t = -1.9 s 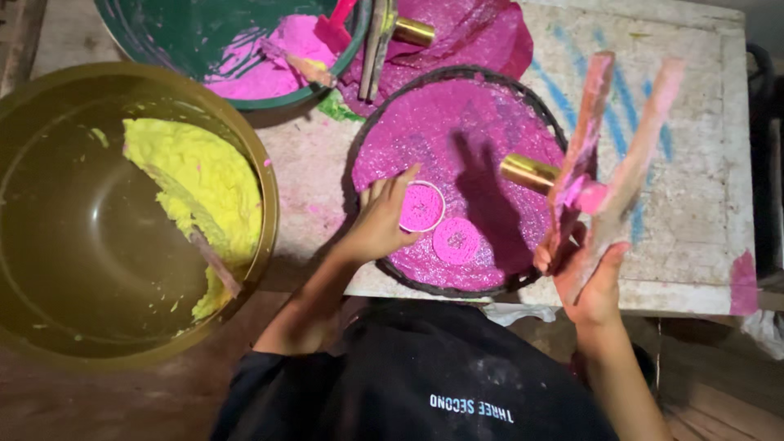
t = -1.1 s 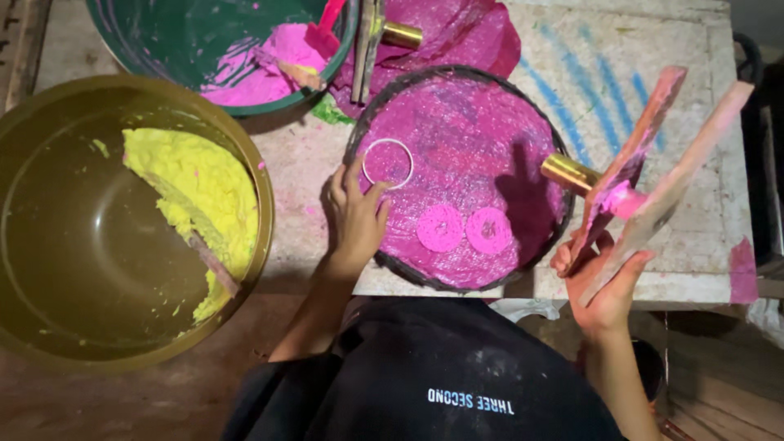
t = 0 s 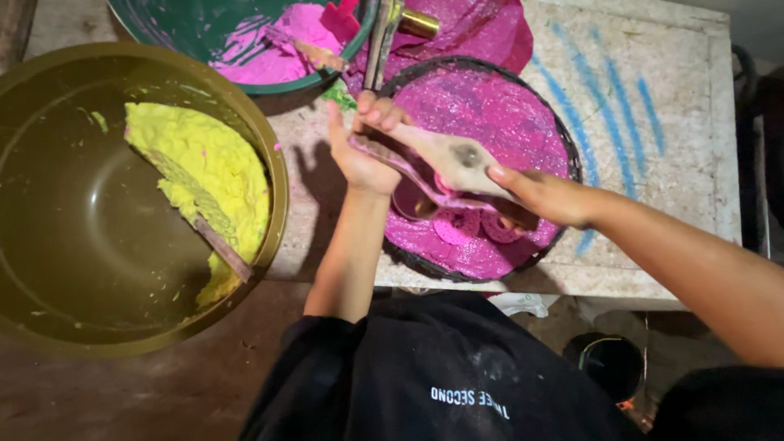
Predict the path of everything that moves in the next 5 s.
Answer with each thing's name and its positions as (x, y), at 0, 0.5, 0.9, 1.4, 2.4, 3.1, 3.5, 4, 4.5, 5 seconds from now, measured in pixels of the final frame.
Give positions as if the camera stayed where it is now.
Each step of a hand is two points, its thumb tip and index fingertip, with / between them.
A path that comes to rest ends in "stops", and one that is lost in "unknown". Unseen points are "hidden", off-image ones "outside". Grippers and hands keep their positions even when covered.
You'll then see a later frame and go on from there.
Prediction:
wooden press half with brass barrel: (426, 191) (427, 186) (410, 179) (425, 161) (572, 177) (423, 382) (168, 272) (120, 50) (162, 47) (158, 22)
wooden press half with white plunger: (456, 162) (446, 164) (428, 158) (443, 142) (612, 180) (499, 413) (454, 331) outside outside outside
white ring mold: (414, 200) (414, 200) (414, 200) (414, 200) (422, 132) stops
wooden spatula coated in pink dough: (314, 54) (314, 54) (314, 54) (314, 54) (314, 54) (314, 54) (314, 54) (267, 2) (286, 33) (306, 77)
left hand: (328, 103)/(363, 113) (331, 114)/(357, 127) (305, 93)/(335, 112) (333, 89)/(362, 95) (433, 172)/(412, 83) (418, 372)/(415, 358) (242, 328)/(247, 302) (178, 41)/(174, 23) (196, 26)/(174, 17) outside
right hand: (497, 168)/(506, 221) (476, 172)/(494, 202) (457, 172)/(465, 190) (471, 153)/(483, 169) (613, 243)/(567, 231) outside/(534, 374) (497, 320)/(495, 260) (292, 33)/(295, 0) (329, 42)/(327, 34) (346, 86)/(319, 70)

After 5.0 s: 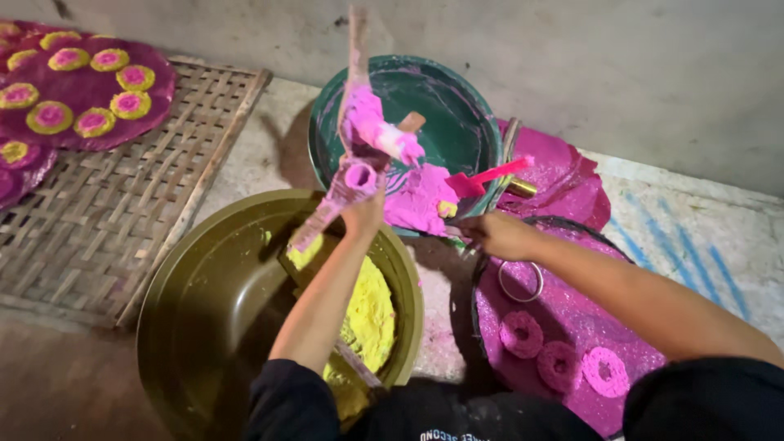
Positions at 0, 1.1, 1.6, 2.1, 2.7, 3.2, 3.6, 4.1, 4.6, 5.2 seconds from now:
wooden press half with brass barrel: (355, 184) (472, 307) (500, 315) (495, 292) (439, 265) (320, 288) (508, 352) outside (597, 353) (661, 352)
wooden press half with white plunger: (361, 116) (535, 263) (563, 266) (539, 207) (458, 191) (303, 194) (591, 290) outside (677, 379) (740, 389)
wooden spatula coated in pink dough: (443, 228) (546, 320) (570, 345) (548, 267) (493, 304) (489, 208) (446, 224) stops
left hand: (383, 171)/(368, 160) (498, 314)/(499, 293) (523, 312)/(525, 285) (517, 282)/(498, 244) (470, 249)/(453, 226) (364, 286)/(348, 261) (518, 384)/(529, 358) outside (577, 380)/(596, 346) (491, 343)/(461, 308)
right hand: (472, 238)/(451, 223) (615, 351)/(594, 324) (627, 365)/(614, 338) (602, 327)/(588, 282) (544, 348)/(530, 320) (516, 245)/(510, 216) (548, 297)/(536, 232) outside outside/(637, 415) outside/(665, 391)

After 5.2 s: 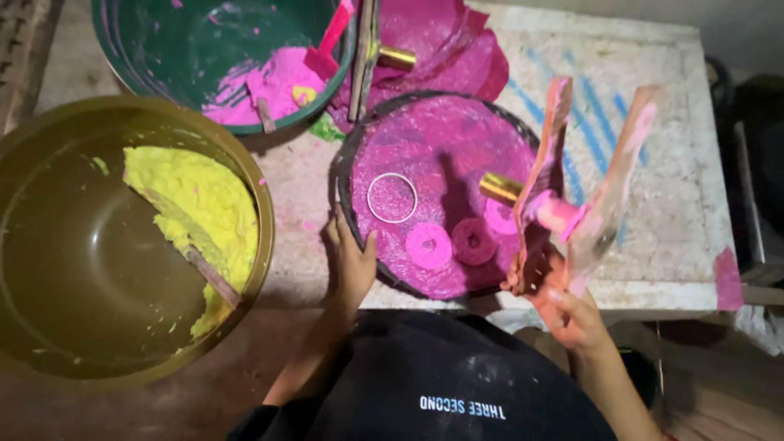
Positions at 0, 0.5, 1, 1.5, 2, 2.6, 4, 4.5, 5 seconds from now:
wooden press half with brass barrel: (527, 206) (511, 193) (416, 244) (386, 210) (399, 209) (402, 212) (523, 192) (557, 206) (554, 205)
wooden press half with white plunger: (594, 227) (575, 217) (466, 213) (416, 188) (424, 189) (427, 191) (568, 204) (598, 223) (599, 222)
white ring mold: (392, 197) (385, 214) (388, 218) (388, 218) (388, 218) (388, 218) (406, 174) (405, 184) (405, 184)
left hand: (374, 232)/(335, 202) (394, 249)/(396, 241) (316, 165)/(369, 124) (300, 141)/(316, 135) (321, 138)/(338, 135) (324, 143)/(340, 140) (409, 213)/(390, 141) (343, 212)/(331, 180) (377, 231)/(384, 215)
right hand: (555, 297)/(533, 243) (536, 283)/(512, 238) (502, 230)/(466, 274) (455, 198)/(464, 247) (454, 201)/(466, 227) (453, 202)/(471, 240) (573, 247)/(517, 239) (604, 263)/(542, 247) (602, 262)/(539, 249)

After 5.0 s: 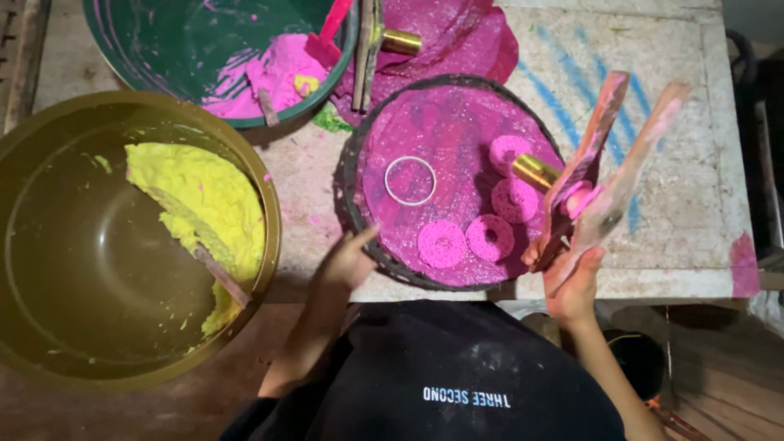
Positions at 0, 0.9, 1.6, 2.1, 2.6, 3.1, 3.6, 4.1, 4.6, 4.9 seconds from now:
wooden press half with brass barrel: (559, 194) (571, 203) (497, 195) (415, 197) (416, 187) (413, 193) (418, 177) (482, 156) (568, 193) (504, 224)
wooden press half with white plunger: (605, 211) (612, 220) (542, 202) (431, 171) (433, 166) (431, 173) (442, 160) (515, 160) (599, 203) (536, 244)
white ring mold: (410, 180) (410, 180) (410, 180) (410, 180) (410, 180) (410, 180) (410, 180) (415, 202) (420, 144) (413, 145)
round woven tray with pink liner: (453, 181) (451, 165) (461, 178) stops
left hand: (377, 225)/(384, 207) (384, 212)/(349, 187) (427, 191)/(416, 151) (297, 119)/(331, 129) (319, 118)/(346, 130) (320, 127)/(344, 140) (368, 131)/(405, 144) (416, 225)/(400, 157) (419, 176)/(401, 105) (466, 238)/(484, 155)
right hand: (609, 252)/(544, 238) (613, 265)/(554, 246) (566, 237)/(522, 251) (459, 176)/(482, 219) (457, 174)/(476, 191) (456, 179)/(478, 210) (470, 173)/(479, 189) (536, 190)/(512, 202) (609, 247)/(562, 251) (543, 282)/(543, 269)

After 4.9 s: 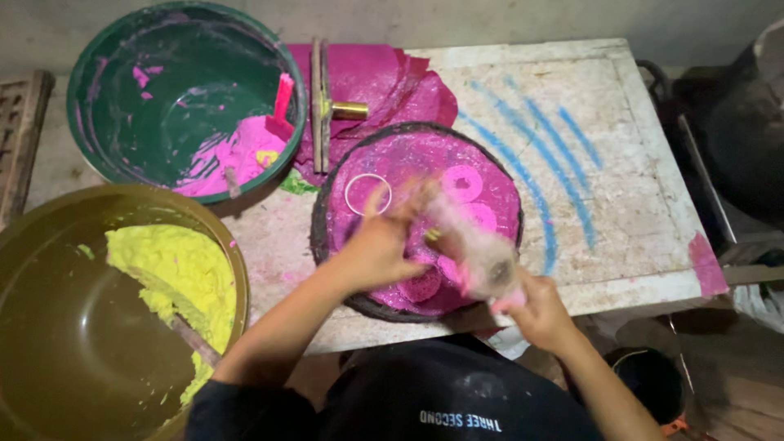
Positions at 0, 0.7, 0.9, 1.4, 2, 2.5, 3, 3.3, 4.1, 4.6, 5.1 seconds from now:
wooden press half with brass barrel: (456, 249) (354, 428) (200, 383) (53, 218) (128, 157) (139, 164) (94, 154) (137, 189) (291, 233) (289, 242) (275, 210)
wooden press half with white plunger: (488, 263) (409, 432) (394, 410) (27, 86) (91, 74) (100, 82) (48, 71) (126, 106) (335, 158) (324, 167) (273, 108)
wooden spatula coated in pink dough: (230, 179) (230, 179) (230, 179) (230, 179) (223, 97) (233, 141) (245, 173) (286, 144) (324, 221) (322, 239) (295, 189)
left hand: (423, 266)/(424, 189) (347, 420)/(346, 410) (250, 399)/(261, 380) (131, 206)/(146, 194) (154, 135)/(124, 126) (166, 140)/(136, 133) (129, 135)/(88, 121) (161, 150)/(129, 120) (308, 224)/(298, 187) (311, 225)/(288, 177) (286, 185)/(238, 160)
right hand: (497, 297)/(500, 286) outside/(449, 402) (426, 412)/(434, 356) (156, 126)/(174, 117) (264, 103)/(268, 101) (256, 151)/(259, 149) (266, 171)/(252, 166) (356, 141)/(343, 136) (378, 233)/(362, 223) (366, 247)/(355, 232) (359, 227)/(331, 196)

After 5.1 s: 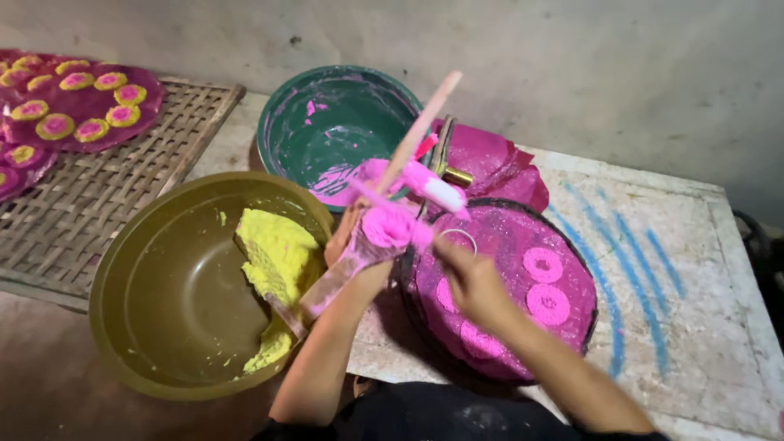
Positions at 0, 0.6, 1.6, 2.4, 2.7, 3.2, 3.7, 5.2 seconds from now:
wooden press half with brass barrel: (374, 238) (355, 219) (408, 318) (470, 309) (549, 303) (550, 316) (537, 315) (447, 283)
wooden press half with white plunger: (402, 162) (372, 145) (506, 261) (535, 315) (606, 337) (610, 353) (593, 347) (470, 271)
white ring mold: (457, 245) (457, 245) (457, 245) (457, 245) (457, 245) (457, 245) (440, 303) (436, 300)
round woven tray with pink liner: (502, 289) (502, 289) (502, 289) (502, 289) (494, 289) (488, 300) stops
wooden spatula coated in pink dough: (404, 220) (404, 229) (378, 188) stops
left hand: (390, 221)/(361, 191) (375, 205)/(348, 165) (414, 331)/(429, 327) (460, 330)/(476, 308) (431, 257)/(426, 243) (424, 323)/(395, 288) (436, 327)/(440, 320) (393, 231)/(407, 230)
right hand: (443, 267)/(430, 234) (438, 265)/(429, 242) (496, 256)/(502, 179) (546, 389)/(503, 358) (568, 397)/(573, 357) (572, 407)/(577, 394) (558, 400)/(559, 373) (493, 284)/(512, 324)

